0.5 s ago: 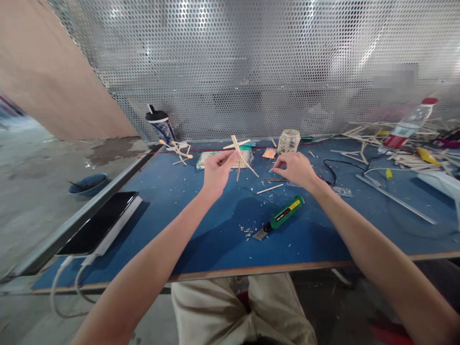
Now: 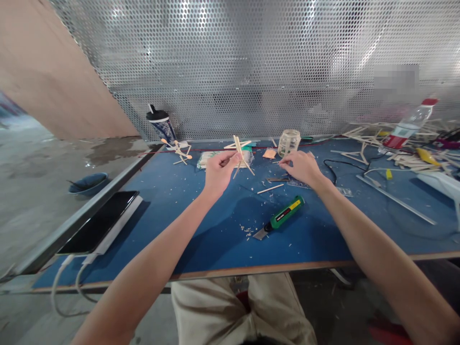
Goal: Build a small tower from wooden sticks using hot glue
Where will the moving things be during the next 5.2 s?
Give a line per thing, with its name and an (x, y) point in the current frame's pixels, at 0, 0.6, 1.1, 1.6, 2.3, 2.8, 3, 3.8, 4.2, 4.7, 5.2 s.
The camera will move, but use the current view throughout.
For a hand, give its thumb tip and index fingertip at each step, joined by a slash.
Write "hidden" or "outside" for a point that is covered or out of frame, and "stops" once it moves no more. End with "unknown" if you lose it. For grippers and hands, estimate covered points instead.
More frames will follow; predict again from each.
long-legged wooden stick frame: (240, 153) (244, 154) (255, 157) (259, 155) (256, 158) stops
left hand: (241, 156)/(243, 155) (246, 160)/(248, 160) (256, 170)/(260, 169) (237, 155)/(241, 154) (255, 173)/(253, 161) (254, 173)/(252, 166) stops
right hand: (283, 164)/(281, 166) (292, 148)/(292, 130) (263, 165)/(262, 163) (273, 156)/(269, 156) (266, 162)/(262, 162) (266, 162)/(262, 163) (265, 163)/(262, 163) (264, 165)/(261, 164) stops

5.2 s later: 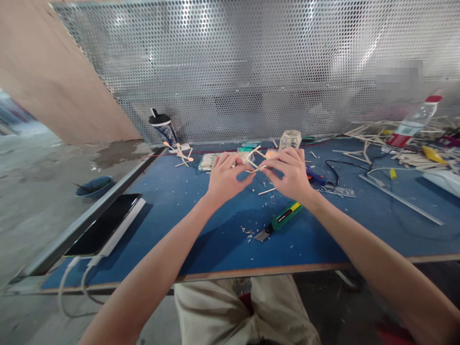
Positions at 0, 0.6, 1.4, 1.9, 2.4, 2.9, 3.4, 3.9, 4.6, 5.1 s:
long-legged wooden stick frame: (254, 161) (254, 161) (244, 161) (254, 165) (261, 167) (266, 165) (270, 166) (270, 166) (271, 165) (267, 158)
left hand: (255, 174)/(252, 171) (254, 175)/(253, 171) (246, 160)/(245, 160) (256, 169)/(255, 167) (265, 172)/(264, 170) (268, 170)/(268, 168) (273, 168)/(273, 166) (274, 168)/(274, 167) (274, 167)/(273, 168) (273, 167)/(271, 165)
right hand: (264, 169)/(261, 167) (265, 168)/(262, 167) (256, 175)/(259, 176) (268, 163)/(268, 167) (263, 163)/(263, 171) (268, 161)/(265, 167) (273, 160)/(270, 166) (272, 159)/(271, 166) (272, 160)/(271, 166) (296, 141)/(286, 159)

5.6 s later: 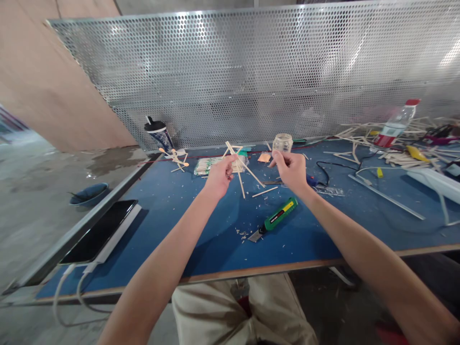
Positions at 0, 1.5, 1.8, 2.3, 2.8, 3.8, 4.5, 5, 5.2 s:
long-legged wooden stick frame: (239, 163) (259, 172) stops
left hand: (238, 156)/(235, 161) (262, 176)/(262, 174) (261, 176)/(261, 174) (261, 177)/(259, 176) (261, 175)/(259, 175) (260, 175)/(250, 173) (258, 175)/(253, 176) stops
right hand: (275, 152)/(272, 169) (258, 163)/(263, 176) (256, 167)/(257, 173) stops

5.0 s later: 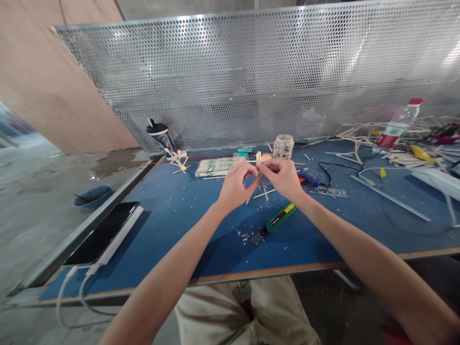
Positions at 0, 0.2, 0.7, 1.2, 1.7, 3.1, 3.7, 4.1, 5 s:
long-legged wooden stick frame: (259, 172) (259, 172) (260, 170) (260, 170) (260, 170) (262, 166) (259, 163) (259, 164) (249, 176)
left hand: (258, 177)/(255, 177) (259, 177)/(255, 177) (260, 176)/(256, 175) (258, 177)/(258, 177) (259, 176)/(257, 177) (246, 162)/(244, 163) (261, 174)/(259, 171) (262, 175)/(260, 172) (238, 177)/(236, 185)
right hand: (259, 168)/(258, 173) (259, 167)/(258, 172) (259, 166)/(258, 171) (259, 166)/(258, 171) (260, 166)/(258, 169) (264, 161)/(261, 165) (261, 164)/(258, 167) (261, 164)/(258, 168) (269, 158)/(261, 163)

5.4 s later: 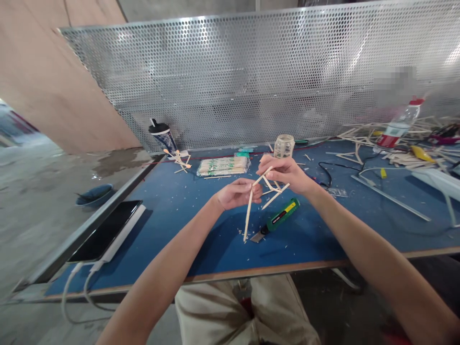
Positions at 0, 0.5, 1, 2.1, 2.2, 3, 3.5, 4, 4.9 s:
long-legged wooden stick frame: (262, 188) (262, 176) (242, 164) (246, 170) (245, 171) (246, 171) (252, 164) stops
left hand: (254, 187)/(252, 194) (259, 176)/(260, 177) (242, 162)/(246, 164) (237, 167)/(242, 167) (235, 167)/(241, 169) (238, 168)/(242, 171) (245, 169)/(247, 166) (249, 174)/(251, 169) (249, 175)/(250, 169)
right hand: (266, 175)/(261, 176) (266, 162)/(262, 165) (262, 165)/(257, 172) (251, 185)/(249, 191) (251, 186)/(249, 192) (251, 184)/(249, 189) (272, 155)/(267, 158) (264, 165)/(262, 168) (265, 165)/(262, 168)

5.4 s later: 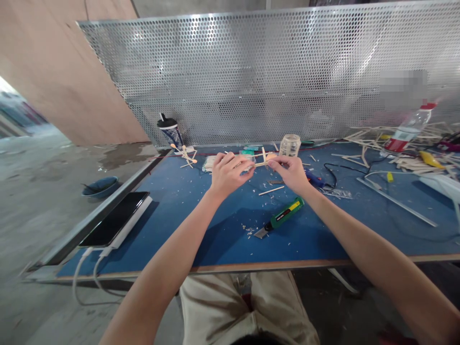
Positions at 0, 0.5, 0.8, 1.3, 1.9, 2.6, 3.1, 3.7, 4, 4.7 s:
long-legged wooden stick frame: (259, 160) (259, 160) (258, 160) (247, 154) (254, 166) (268, 170) (268, 171) (267, 171) stops
small stick figure with orange tips: (185, 155) (185, 155) (185, 155) (185, 155) (185, 155) (185, 155) (185, 155) (192, 154) (192, 149) (219, 168)
left hand: (253, 169)/(255, 167) (252, 169)/(253, 166) (251, 168)/(252, 166) (242, 155)/(242, 154) (252, 162)/(253, 168) (242, 154)/(245, 157) (170, 143)/(170, 143) (197, 146)/(188, 150) (191, 136)/(188, 141) (217, 163)/(214, 163)
right hand: (271, 163)/(267, 166) (270, 164)/(267, 166) (270, 164)/(268, 167) (282, 151)/(273, 156) (269, 162)/(264, 165) (271, 164)/(268, 166) (270, 164)/(271, 170) (269, 164)/(271, 170) (269, 165)/(269, 170) (267, 166)/(267, 170)

